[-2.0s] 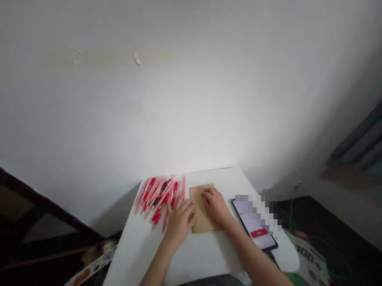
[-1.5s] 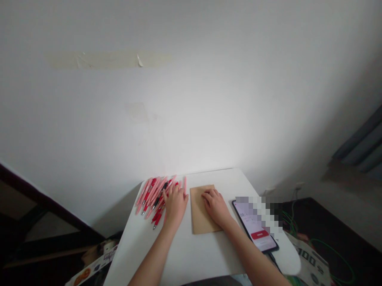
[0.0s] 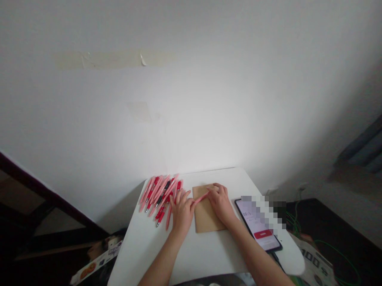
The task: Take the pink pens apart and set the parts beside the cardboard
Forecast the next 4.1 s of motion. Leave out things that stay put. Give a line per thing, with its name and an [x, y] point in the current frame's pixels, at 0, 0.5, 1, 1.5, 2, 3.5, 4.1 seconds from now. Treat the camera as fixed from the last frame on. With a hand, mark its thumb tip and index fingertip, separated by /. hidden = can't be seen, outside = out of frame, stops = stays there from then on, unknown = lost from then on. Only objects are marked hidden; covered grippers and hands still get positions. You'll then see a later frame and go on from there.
left hand: [195, 202]/[195, 204] [190, 202]/[192, 200] [191, 199]/[191, 199] [185, 199]/[190, 198] [186, 201]/[191, 200] [189, 199]/[194, 197] [189, 199]/[192, 197]

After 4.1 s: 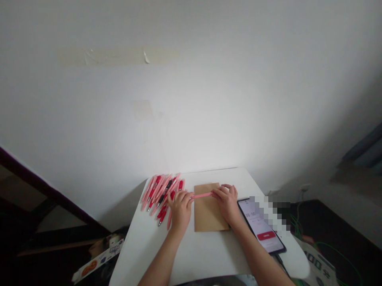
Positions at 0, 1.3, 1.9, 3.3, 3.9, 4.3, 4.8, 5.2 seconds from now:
pink pen barrel: [198, 196] [198, 197] [198, 197] [198, 197] [198, 198] [197, 198] [193, 195] [190, 194]
left hand: [192, 198]/[195, 196] [192, 198]/[193, 198] [193, 198]/[194, 198] [193, 199]/[194, 199] [194, 200]/[194, 198] [191, 198]/[193, 200] [187, 197]/[189, 195] [185, 196]/[187, 194]
right hand: [214, 193]/[211, 191] [214, 194]/[211, 192] [214, 193]/[211, 192] [215, 193]/[211, 192] [215, 194]/[211, 191] [216, 193]/[212, 191] [219, 190]/[214, 188] [222, 188]/[217, 187]

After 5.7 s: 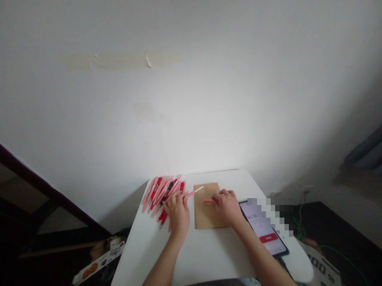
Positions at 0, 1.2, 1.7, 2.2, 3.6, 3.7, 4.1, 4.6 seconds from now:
pink pen barrel: [190, 195] [201, 211] [197, 208] [195, 207] [197, 208] stops
brown cardboard pad: [209, 206] [209, 185] stops
pink pen cap: [209, 202] [218, 188] [214, 202] [212, 203] [213, 209] [213, 209] [214, 208] [217, 202]
white pen refill: [199, 189] [213, 210] [207, 205] stops
left hand: [184, 197]/[185, 196] [196, 210]/[197, 210] [193, 211]/[192, 210] [191, 209]/[189, 208] [203, 214]/[204, 213] [203, 214]/[204, 214] [202, 214]/[203, 214] [204, 211]/[204, 211]
right hand: [213, 199]/[212, 202] [221, 189]/[219, 189] [217, 204]/[216, 202] [218, 204]/[214, 202] [219, 205]/[217, 203] [219, 206]/[217, 205] [221, 205]/[216, 203] [225, 201]/[220, 198]

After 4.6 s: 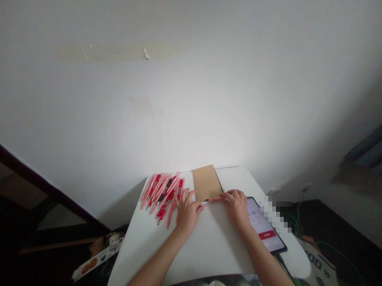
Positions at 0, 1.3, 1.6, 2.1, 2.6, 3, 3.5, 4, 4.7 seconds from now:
pink pen barrel: [196, 205] hidden hidden [195, 232] stops
pink pen cap: [215, 199] [215, 199] [215, 199] [215, 200] [212, 203] [213, 203] [214, 202] [215, 202] [215, 212]
left hand: [202, 208]/[202, 207] [204, 210]/[203, 208] [202, 209]/[199, 212] [200, 206]/[196, 213] [204, 209]/[206, 208] [204, 208]/[206, 208] [202, 208]/[205, 209] [203, 208]/[204, 210] [201, 208]/[202, 210]
right hand: [224, 198]/[219, 195] [223, 198]/[218, 195] [224, 197]/[219, 195] [223, 198]/[219, 195] [219, 200]/[213, 197] [220, 199]/[214, 196] [223, 198]/[217, 195] [223, 198]/[219, 195] [223, 204]/[214, 202]

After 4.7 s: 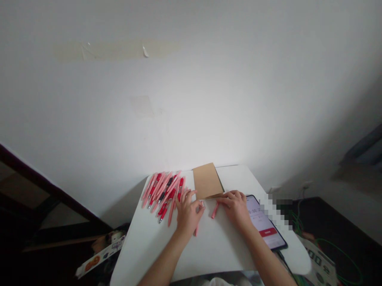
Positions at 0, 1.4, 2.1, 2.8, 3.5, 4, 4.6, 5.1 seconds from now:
pink pen barrel: [196, 231] [195, 225] [192, 221] [191, 211] [192, 208] [190, 207] [188, 204] [188, 202]
white pen refill: hidden [192, 210] [195, 203] [197, 199] [200, 201] [202, 198] [208, 191] [208, 191]
left hand: [201, 207]/[202, 208] [195, 213]/[192, 214] [195, 209]/[192, 209] [191, 207]/[191, 209] [192, 206]/[192, 207] [190, 205]/[190, 207] [190, 206]/[189, 206] [188, 202]/[187, 202]
right hand: [224, 202]/[215, 200] [215, 200]/[210, 198] [204, 198]/[202, 197] [204, 198]/[199, 193] [205, 197]/[203, 198] [213, 191]/[208, 192] [215, 188]/[212, 188] [215, 188]/[212, 188]

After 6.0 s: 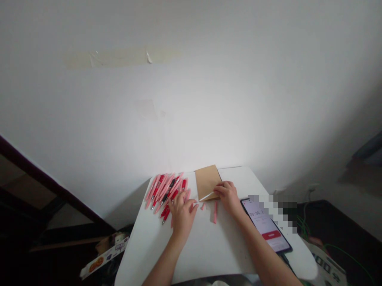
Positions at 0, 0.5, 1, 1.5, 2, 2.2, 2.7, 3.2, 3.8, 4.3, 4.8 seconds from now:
white pen refill: [209, 195] [213, 191] [214, 190] [213, 190] [204, 202] [203, 203] [195, 204] [194, 204] [194, 205] [195, 208] [195, 208]
left hand: [195, 205]/[196, 203] [194, 205]/[195, 206] [196, 206]/[196, 208] [196, 207]/[195, 207] [198, 206]/[198, 206] [197, 207]/[197, 209] [195, 211]/[196, 211] [196, 213]/[197, 215] [195, 209]/[195, 209] [184, 206]/[186, 199] [182, 208]/[184, 204]
right hand: [217, 190]/[212, 190] [220, 188]/[216, 188] [220, 188]/[217, 188] [221, 187]/[217, 187] [213, 192]/[210, 193] [214, 192]/[210, 193] [217, 191]/[211, 187] [218, 191]/[212, 188] [217, 190]/[212, 188] [223, 193]/[219, 186] [221, 201]/[220, 192]

